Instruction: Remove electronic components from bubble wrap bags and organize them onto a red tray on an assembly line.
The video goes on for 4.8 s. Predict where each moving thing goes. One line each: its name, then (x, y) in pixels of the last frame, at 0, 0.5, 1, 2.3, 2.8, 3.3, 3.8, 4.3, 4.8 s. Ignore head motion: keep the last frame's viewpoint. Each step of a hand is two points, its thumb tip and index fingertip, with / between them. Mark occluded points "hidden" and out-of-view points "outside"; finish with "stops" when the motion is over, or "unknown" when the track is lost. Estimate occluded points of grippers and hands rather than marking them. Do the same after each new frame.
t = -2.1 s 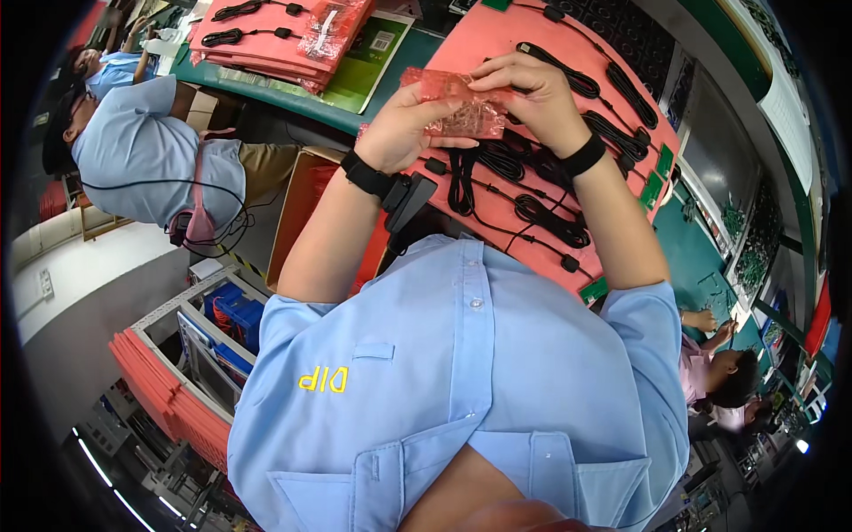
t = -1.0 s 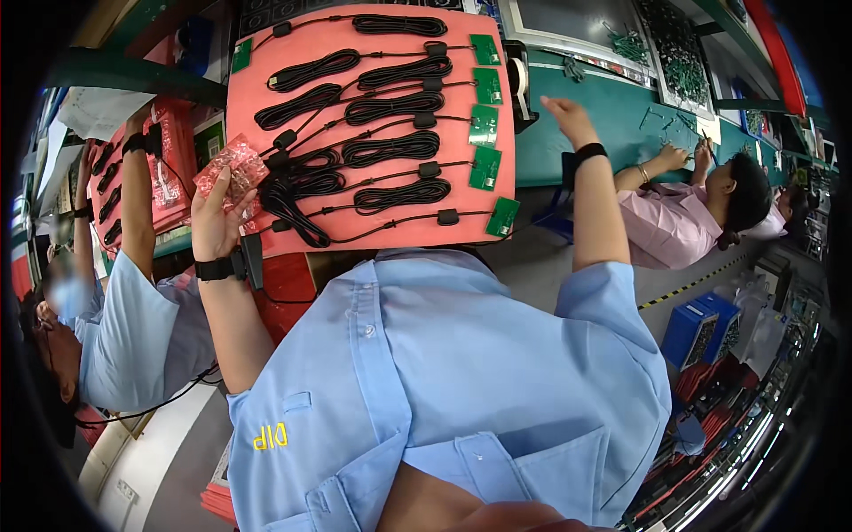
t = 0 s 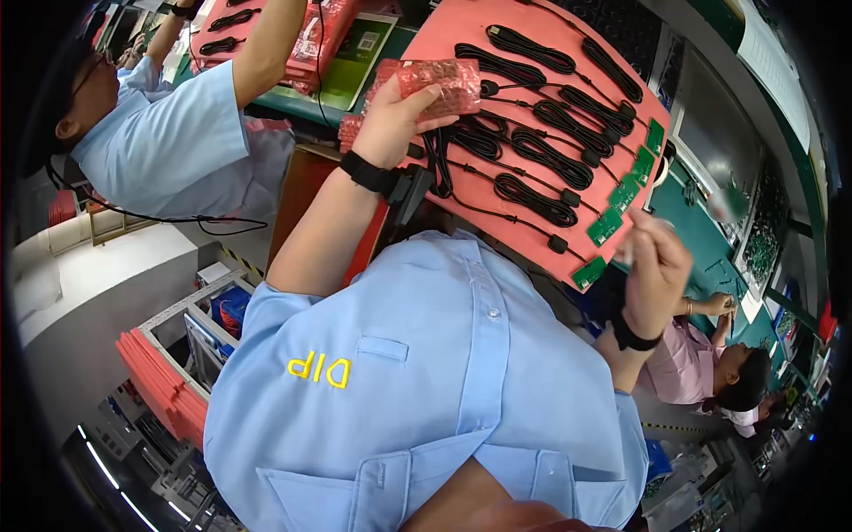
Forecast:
red bubble wrap bag: (442, 88) (429, 93) (428, 108) (391, 68) stops
red bubble wrap bag: hidden hidden hidden (318, 214) (365, 16) (446, 38) (446, 39) (450, 16) (453, 42)
green circuit board with black cable: outside outside outside outside (494, 13) (460, 35) (450, 30) (462, 27) (455, 50)
white tape strip: (630, 237) (437, 89) hidden (424, 72) stops
left hand: (436, 85)/(443, 73) (411, 94)/(425, 81) (404, 122)/(394, 103) (303, 216)/(299, 207) (366, 27)/(374, 16) (433, 10)/(465, 19) (440, 15)/(458, 15) (451, 23)/(469, 19) (447, 21)/(469, 22)
right hand: (632, 222)/(630, 188) (443, 103)/(462, 53) (420, 122)/(421, 105) outside (503, 20)/(500, 11) (493, 36)/(491, 28) (491, 33)/(483, 16) (480, 32)/(489, 15) (488, 45)/(469, 33)

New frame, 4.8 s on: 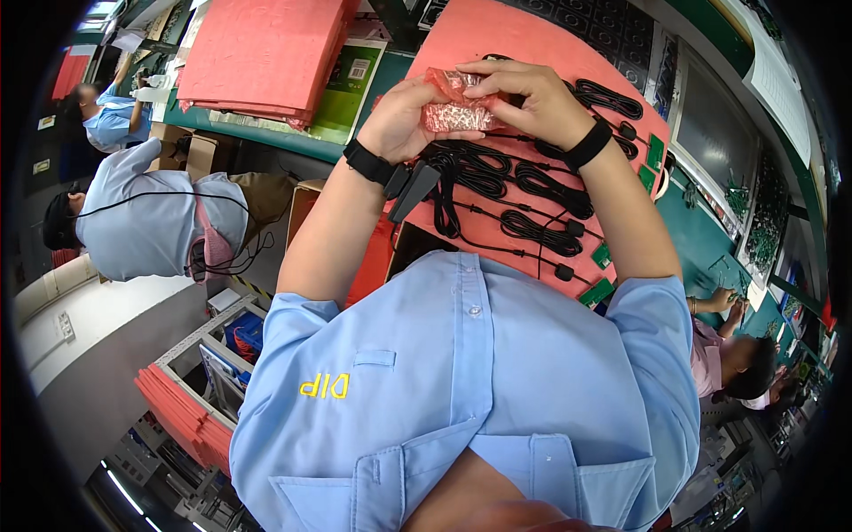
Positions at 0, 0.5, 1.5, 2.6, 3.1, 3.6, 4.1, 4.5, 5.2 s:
red bubble wrap bag: (459, 102) (443, 86) (450, 82) (468, 124) (465, 118) (465, 128) (428, 119) stops
red bubble wrap bag: hidden hidden hidden hidden hidden hidden hidden (341, 262) (501, 292)
green circuit board with black cable: (461, 105) (466, 90) (482, 93) (458, 143) hidden hidden hidden hidden hidden
white tape strip: hidden hidden (637, 201) (467, 125) (473, 119) (455, 113) (440, 109) stops
left hand: (452, 82)/(474, 77) (461, 76)/(468, 69) (474, 89)/(479, 79) (454, 137)/(465, 119) (450, 138)/(458, 123) (446, 162)/(443, 135) (325, 253)/(319, 246) (354, 261)/(352, 261) (496, 300)/(497, 274)
right hand: (495, 102)/(476, 91) (657, 237)/(653, 197) (639, 223)/(634, 220) (477, 155)/(497, 100) (458, 164)/(442, 114) (459, 139)/(455, 124) (399, 159)/(403, 126) (499, 266)/(496, 238) (597, 302)/(610, 289)

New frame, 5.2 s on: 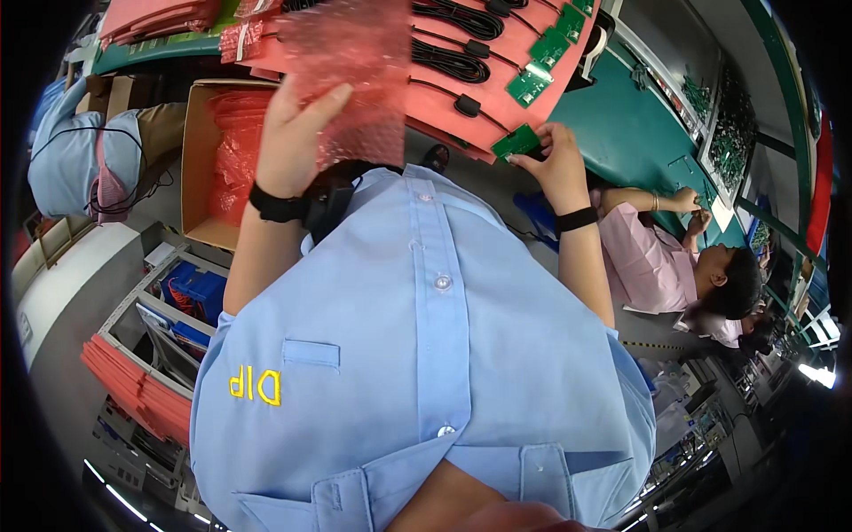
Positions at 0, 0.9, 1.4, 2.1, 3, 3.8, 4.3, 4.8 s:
red bubble wrap bag: (349, 82) (531, 135) (530, 126) (537, 146) (537, 181) (528, 132) (542, 129) (541, 121)
green circuit board with black cable: (516, 144) (542, 122) (530, 117) (538, 140) (535, 178) (522, 131) (535, 129) (534, 121)
left hand: (340, 91)/(342, 60) (518, 112)/(548, 118) (528, 105)/(545, 115) (530, 147)/(547, 149) (538, 160)/(550, 158) (531, 104)/(546, 124) (539, 115)/(547, 118) (537, 112)/(542, 115)
right hand: (529, 148)/(545, 130) (561, 109)/(556, 100) (586, 126)/(582, 113) (538, 155)/(573, 132) (570, 184)/(561, 170) (559, 155)/(555, 138) (594, 63)/(583, 66) (585, 99)/(583, 99)

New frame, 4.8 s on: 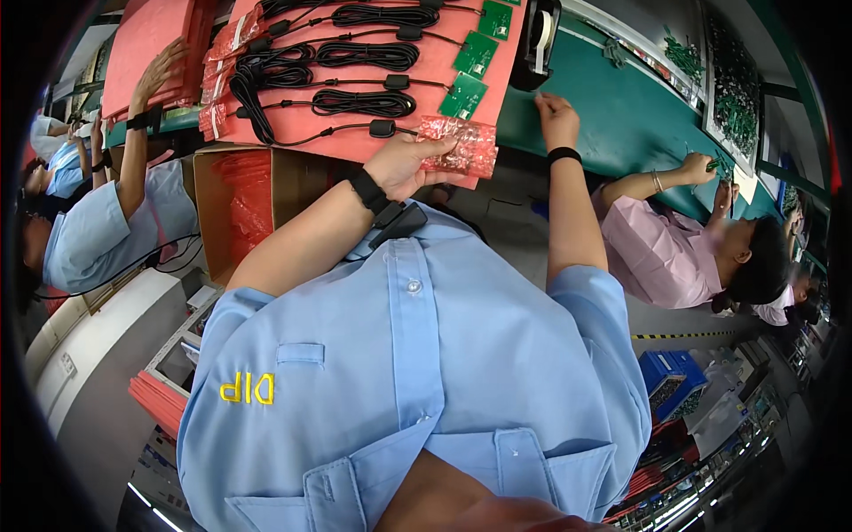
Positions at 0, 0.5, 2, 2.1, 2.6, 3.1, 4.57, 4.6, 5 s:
red bubble wrap bag: hidden hidden (256, 221) (259, 212) (196, 167) (447, 143) (453, 127) (453, 128) (445, 127)
green circuit board with black cable: (463, 97) (463, 97) (463, 97) (463, 97) (446, 102) (423, 70) (437, 130) (436, 131) (430, 127)
white tape strip: (541, 90) (460, 146) (452, 162) stops
left hand: (449, 139)/(462, 139) (453, 143)/(464, 136) (270, 218)/(264, 216) (271, 216)/(269, 214) (203, 178)/(196, 164) (422, 131)/(445, 122) (424, 119)/(448, 118) (424, 119)/(448, 118) (423, 97)/(453, 105)
right hand: (540, 98)/(540, 98) (462, 144)/(496, 114) (466, 133)/(486, 126) (462, 124)/(479, 120) (464, 104)/(473, 80) (433, 55)/(446, 35) (449, 123)/(437, 98) (453, 124)/(437, 101) (468, 133)/(447, 118)

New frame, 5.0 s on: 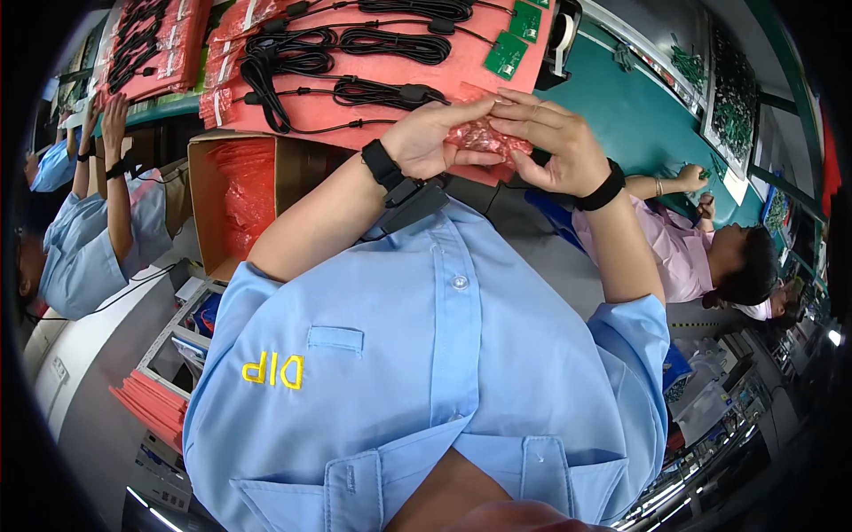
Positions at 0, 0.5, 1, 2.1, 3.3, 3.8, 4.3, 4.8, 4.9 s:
red bubble wrap bag: (487, 130) (497, 124) (500, 109) (493, 116) (488, 122) stops
red bubble wrap bag: hidden hidden hidden hidden (231, 213) (249, 217) (277, 80) (473, 91) (472, 90)
green circuit board with black cable: (485, 133) (499, 119) (502, 107) (492, 117) hidden hidden hidden hidden hidden
green circuit board with black cable: (506, 56) (506, 56) (506, 56) (506, 56) (506, 56) (506, 56) (492, 56) (502, 29) (489, 64)
white tape strip: hidden hidden (561, 102) (498, 117) (487, 122) stops
left hand: (479, 101)/(506, 112) (485, 111)/(498, 119) (490, 105)/(498, 109) (482, 119)/(493, 119) (245, 206)/(242, 211) (243, 214)/(239, 216) (259, 102)/(259, 66) (454, 77)/(480, 74) (454, 71)/(484, 68)
right hand: (520, 142)/(502, 125) (566, 59)/(555, 65) (561, 98)/(558, 98) (503, 139)/(505, 86) (537, 109)/(549, 100) (508, 47)/(517, 41) (494, 72)/(509, 39) (503, 64)/(516, 13) (495, 86)/(504, 31)

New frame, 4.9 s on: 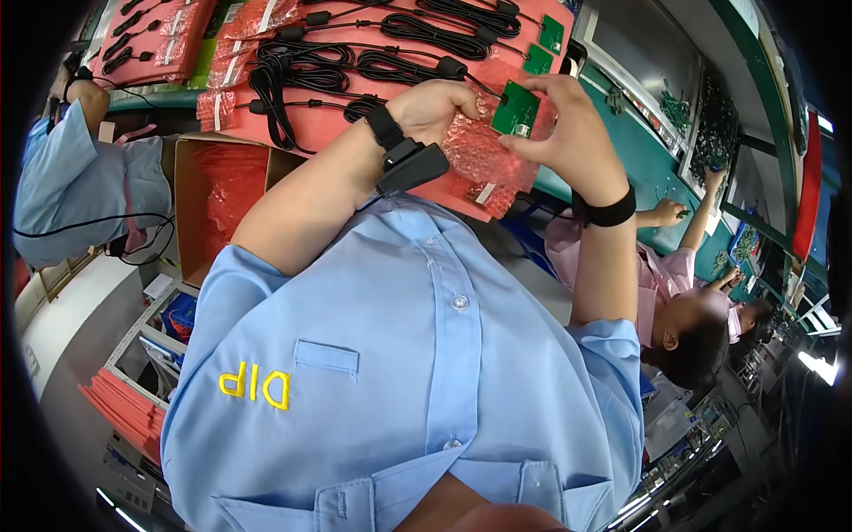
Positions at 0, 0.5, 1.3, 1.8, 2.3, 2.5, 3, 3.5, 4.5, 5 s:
red bubble wrap bag: (493, 130) (505, 129) (506, 122) (497, 117) (511, 106) (517, 107) (519, 107) (513, 111) (507, 142) (507, 142)
red bubble wrap bag: hidden hidden hidden hidden hidden hidden hidden hidden (230, 216) (233, 195)
green circuit board with black cable: (516, 110) (513, 107) (505, 126) (497, 120) (513, 104) (520, 105) (519, 106) (512, 111) hidden hidden
white tape strip: hidden hidden hidden hidden (569, 77) (557, 103) (551, 126) (519, 108) (517, 144) (517, 144)
left hand: (480, 110)/(506, 110) (507, 99)/(523, 108) (499, 107)/(515, 110) (506, 101)/(518, 108) (507, 88)/(515, 93) (510, 88)/(519, 95) (511, 97)/(516, 97) (509, 109)/(519, 106) (251, 212)/(251, 211) (233, 210)/(234, 211)
right hand: (518, 132)/(534, 80) (539, 143)/(548, 96) (518, 114)/(522, 82) (540, 131)/(532, 113) (576, 99)/(564, 102) (557, 119)/(550, 121) (557, 120)/(559, 105) (528, 130)/(566, 86) (528, 131)/(536, 108) (555, 114)/(557, 101)

